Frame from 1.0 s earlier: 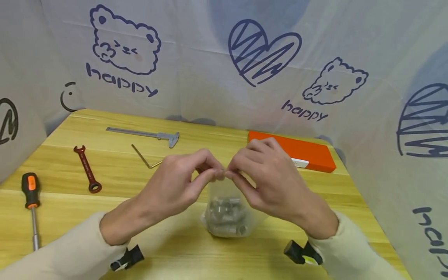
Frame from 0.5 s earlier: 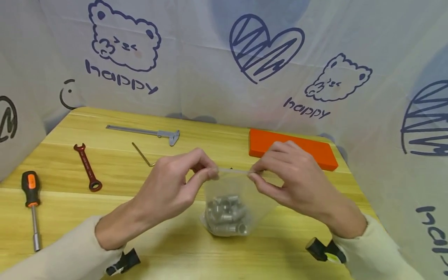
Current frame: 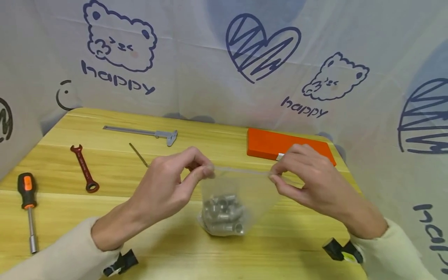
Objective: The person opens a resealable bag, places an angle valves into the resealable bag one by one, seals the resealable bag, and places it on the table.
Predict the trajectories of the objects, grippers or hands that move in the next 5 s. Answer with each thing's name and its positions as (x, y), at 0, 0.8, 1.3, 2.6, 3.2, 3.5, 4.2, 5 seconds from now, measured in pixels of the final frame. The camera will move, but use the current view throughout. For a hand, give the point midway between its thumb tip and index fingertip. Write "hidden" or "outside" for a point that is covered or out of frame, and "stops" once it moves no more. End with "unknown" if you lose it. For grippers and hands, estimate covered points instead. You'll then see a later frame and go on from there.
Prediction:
clear resealable bag of metal fittings: (232, 201) (234, 199) (236, 203) (233, 210) (233, 210) (233, 210) (231, 209) (233, 206)
right hand: (268, 176) (287, 177) (281, 172) (222, 172) (220, 172) (221, 173) (223, 173) (251, 177)

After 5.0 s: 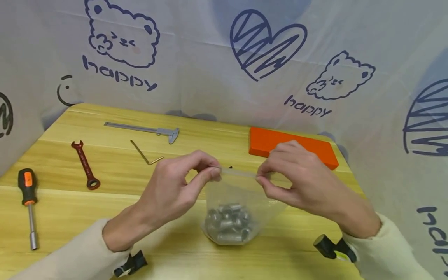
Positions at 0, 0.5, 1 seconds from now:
right hand: (255, 177) (288, 182) (299, 182)

